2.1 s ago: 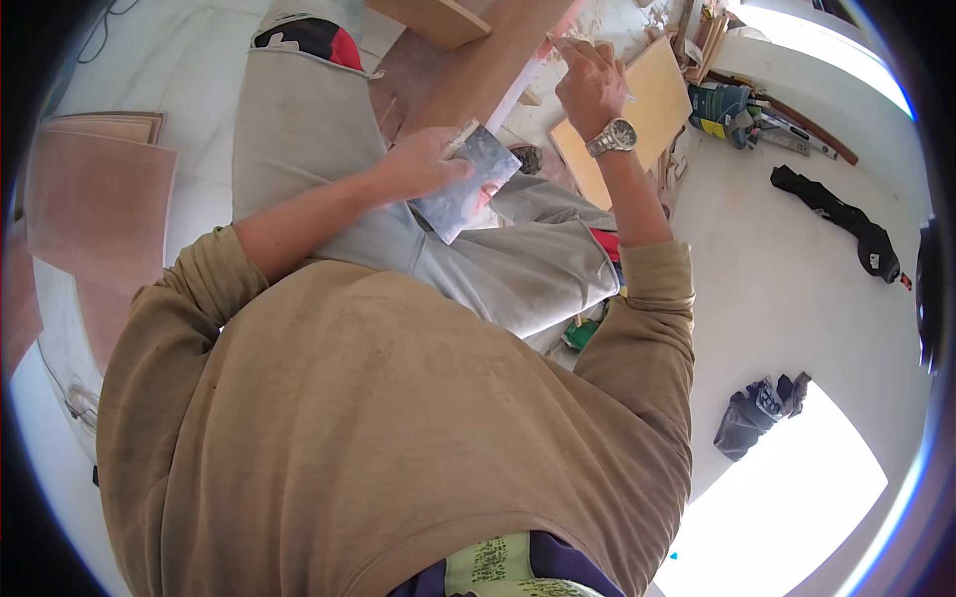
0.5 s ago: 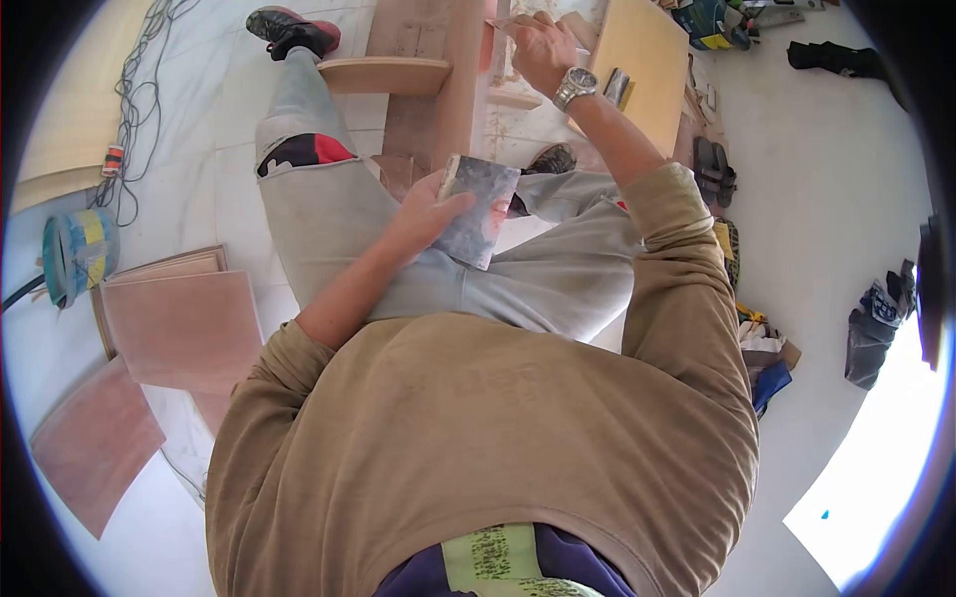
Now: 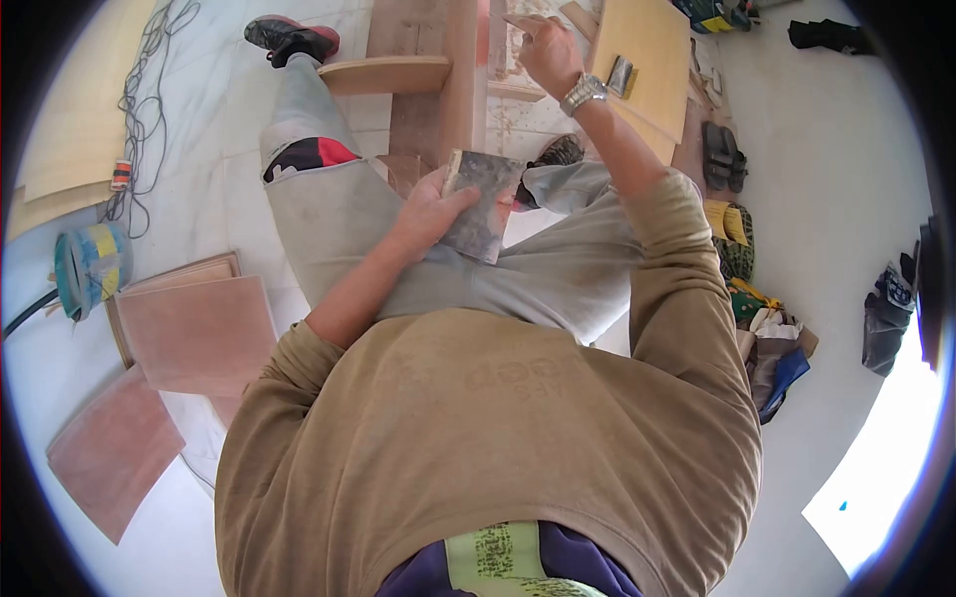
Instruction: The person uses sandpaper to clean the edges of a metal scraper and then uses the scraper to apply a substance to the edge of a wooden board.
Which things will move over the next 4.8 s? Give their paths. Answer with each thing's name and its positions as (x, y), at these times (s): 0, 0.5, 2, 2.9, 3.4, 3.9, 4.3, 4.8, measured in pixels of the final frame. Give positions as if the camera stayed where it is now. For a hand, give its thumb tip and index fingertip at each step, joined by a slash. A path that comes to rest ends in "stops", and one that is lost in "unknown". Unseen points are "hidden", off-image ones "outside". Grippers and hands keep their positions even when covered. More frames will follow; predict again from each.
wide metal scraper with wooden grip: (481, 204) (481, 204) (475, 182) (462, 177) stops
wide metal scraper with wooden grip: (538, 25) (520, 77) (627, 200) outside (504, 34) outside (489, 36) (493, 25)
left hand: (475, 190)/(480, 176) (477, 190)/(484, 179) (473, 173)/(477, 156) (453, 162)/(460, 147) stops
right hand: (526, 38)/(503, 18) (523, 81)/(502, 61) (650, 200)/(655, 178) (501, 5)/outside (503, 50)/(472, 37) (503, 7)/outside (498, 52)/(460, 40) (499, 45)/(464, 30)

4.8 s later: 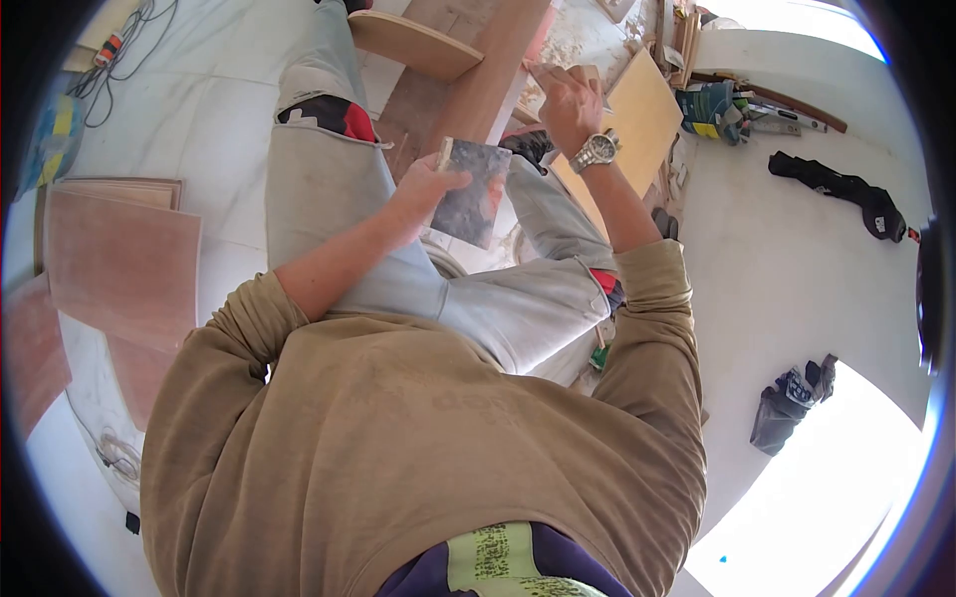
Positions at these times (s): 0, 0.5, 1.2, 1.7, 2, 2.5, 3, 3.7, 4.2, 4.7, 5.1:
wide metal scraper with wooden grip: (471, 193) (469, 191) (468, 190) (466, 190) (459, 187) (477, 196) (453, 167) (466, 175) (454, 163) (508, 180) (505, 159)
wide metal scraper with wooden grip: (556, 75) (575, 45) (566, 64) (570, 56) (548, 120) (557, 159) (546, 173) (526, 177) (535, 175) (586, 211) (574, 203)
left hand: (468, 176)/(476, 166) (470, 176)/(475, 165) (470, 176)/(474, 164) (464, 177)/(467, 167) (462, 184)/(470, 176) (477, 186)/(489, 173) (437, 205)/(445, 161) (460, 168)/(476, 155) (447, 148)/(463, 143) (490, 157)/(499, 159) (500, 131)/(508, 111)
right hand: (550, 93)/(529, 66) (572, 63)/(555, 39) (556, 76)/(539, 53) (565, 67)/(556, 39) (547, 134)/(542, 109) (562, 156)/(563, 154) (549, 163)/(553, 157) (520, 181)/(521, 168) (541, 178)/(548, 161) (574, 212)/(580, 181) (570, 209)/(560, 183)

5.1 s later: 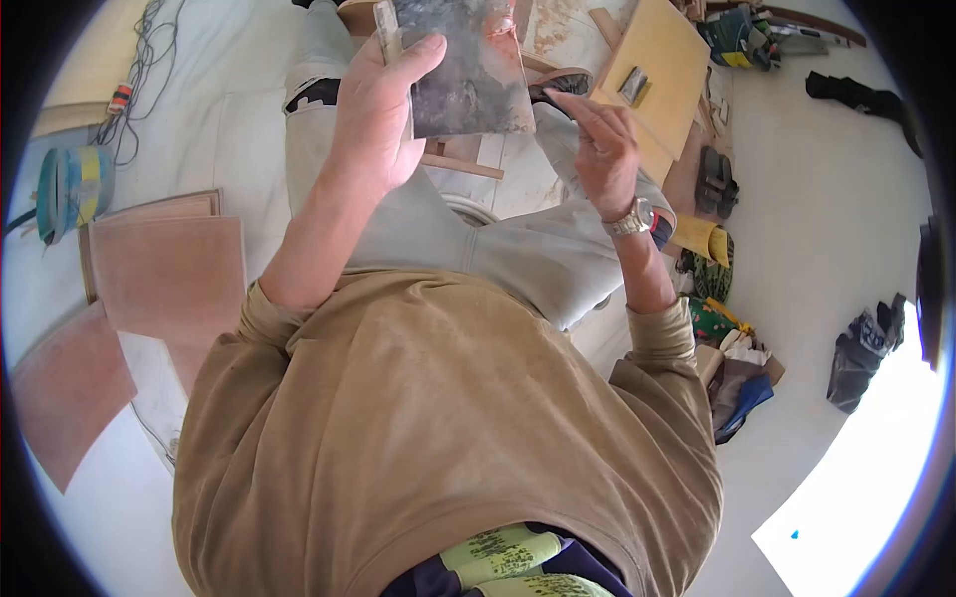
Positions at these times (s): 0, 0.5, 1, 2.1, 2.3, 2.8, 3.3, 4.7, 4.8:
wide metal scraper with wooden grip: (463, 66) (477, 87) (484, 102) (413, 87) (446, 98) (423, 88) (493, 164) (502, 152) (501, 149)
wide metal scraper with wooden grip: (580, 115) (579, 100) (615, 88) (582, 103) (548, 117) (556, 85) (544, 2) (529, 30) (527, 33)
left hand: (442, 37)/(455, 23) (475, 73)/(480, 41) (467, 65)/(486, 55) (397, 68)/(397, 47) (442, 82)/(439, 53) (422, 85)/(422, 66) (488, 159)/(491, 132) (492, 152)/(496, 132) (491, 148)/(495, 128)
right hand: (580, 124)/(556, 95) (597, 111)/(552, 69) (613, 110)/(572, 64) (585, 116)/(560, 85) (561, 124)/(526, 93) (563, 96)/(526, 70) (547, 19)/(538, 6) (530, 49)/(498, 34) (531, 50)/(498, 34)

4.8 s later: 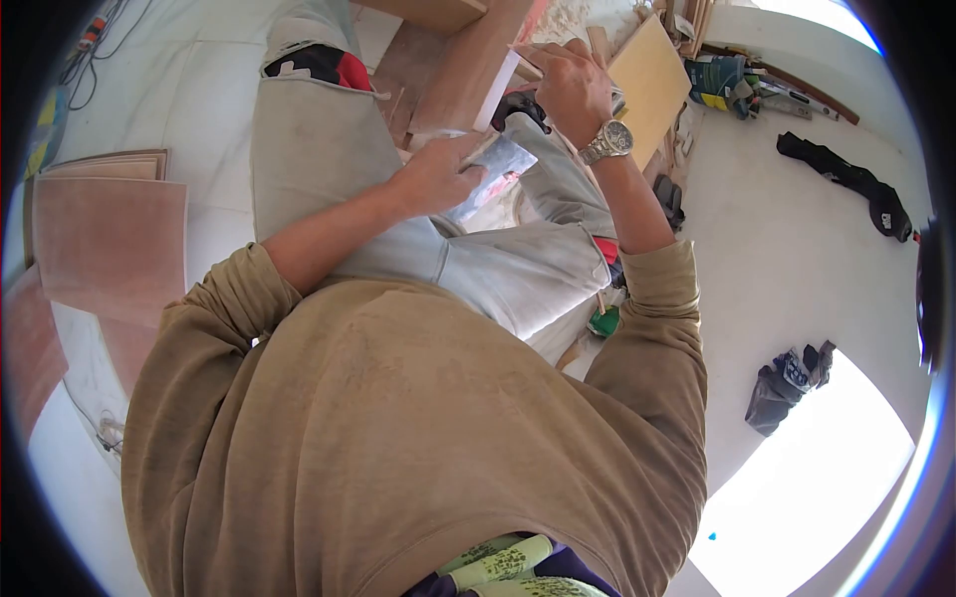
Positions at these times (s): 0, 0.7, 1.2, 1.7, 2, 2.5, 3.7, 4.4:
wide metal scraper with wooden grip: (550, 57) (569, 27) (553, 50) (557, 62) (551, 74) (559, 33) (549, 63) (551, 51)
right hand: (548, 74)/(521, 49) (570, 44)/(542, 16) (550, 71)/(522, 41) (549, 82)/(521, 51) (526, 95)/(495, 65) (564, 53)/(535, 23) (543, 78)/(520, 49) (546, 73)/(519, 45)

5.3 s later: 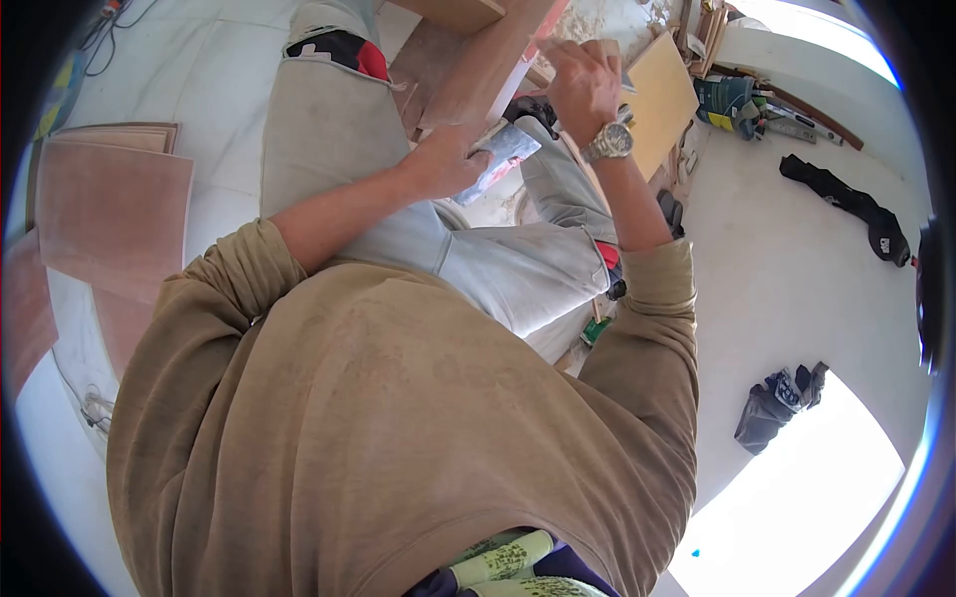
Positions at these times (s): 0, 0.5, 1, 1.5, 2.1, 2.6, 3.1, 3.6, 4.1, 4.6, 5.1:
wide metal scraper with wooden grip: (574, 52) (590, 43) (573, 73) (578, 50) (566, 78) (576, 42) (589, 52) (565, 71) (591, 65) (557, 88) (563, 73)
right hand: (562, 69)/(539, 41) (563, 56)/(539, 31) (542, 84)/(520, 57) (556, 67)/(532, 35) (549, 98)/(519, 65) (576, 61)/(554, 28) (578, 58)/(568, 26) (551, 90)/(550, 51) (576, 74)/(571, 41) (549, 101)/(533, 71) (559, 88)/(535, 59)

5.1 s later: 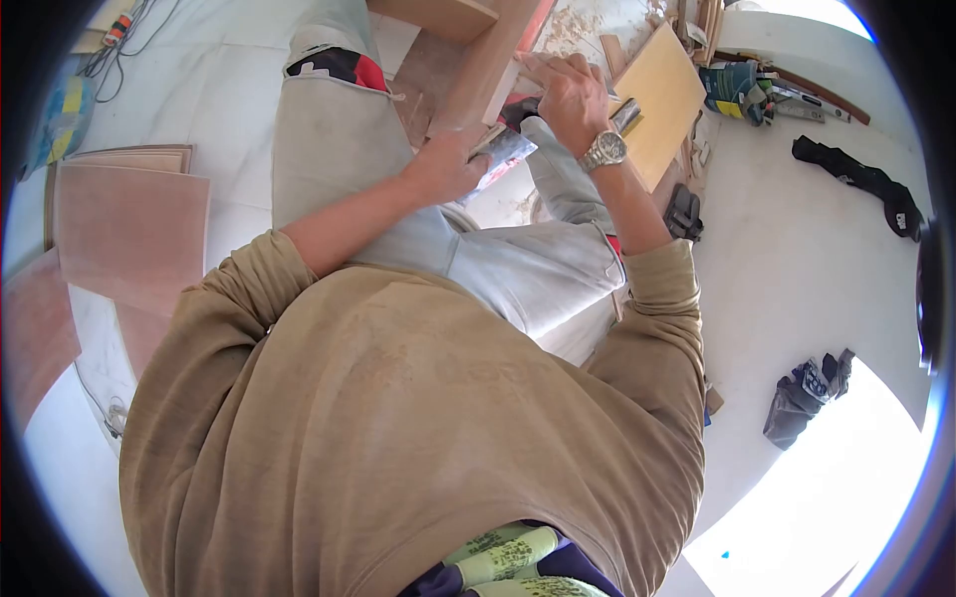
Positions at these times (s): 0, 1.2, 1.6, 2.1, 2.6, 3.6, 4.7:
wide metal scraper with wooden grip: (553, 69) (544, 83) (542, 66) (566, 22) (567, 31) (549, 57) (548, 76)
right hand: (551, 84)/(523, 59) (542, 99)/(518, 68) (538, 85)/(514, 57) (565, 38)/(545, 19) (568, 50)/(542, 24) (544, 72)/(517, 50) (538, 93)/(511, 65)

